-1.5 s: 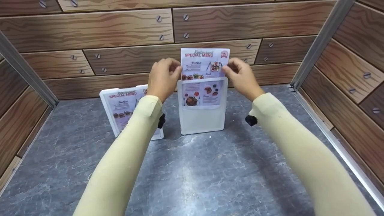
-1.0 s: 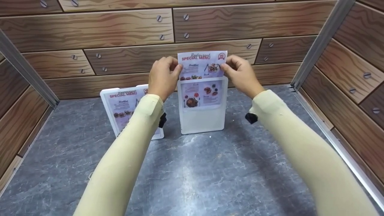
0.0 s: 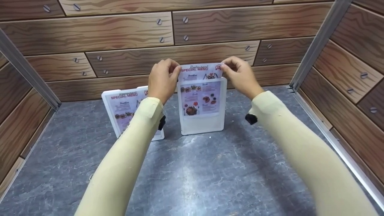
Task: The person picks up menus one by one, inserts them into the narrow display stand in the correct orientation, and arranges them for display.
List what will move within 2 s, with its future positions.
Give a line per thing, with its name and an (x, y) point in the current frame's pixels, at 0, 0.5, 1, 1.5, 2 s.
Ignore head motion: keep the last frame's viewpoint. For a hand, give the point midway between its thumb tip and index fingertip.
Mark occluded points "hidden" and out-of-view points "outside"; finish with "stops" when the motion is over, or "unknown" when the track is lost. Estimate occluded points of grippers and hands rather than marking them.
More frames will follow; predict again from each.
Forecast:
printed special menu sheet: (201, 91) (202, 101) (202, 99) (202, 103) (203, 103)
left hand: (186, 73) (187, 83) (187, 81) stops
right hand: (225, 72) (224, 80) stops

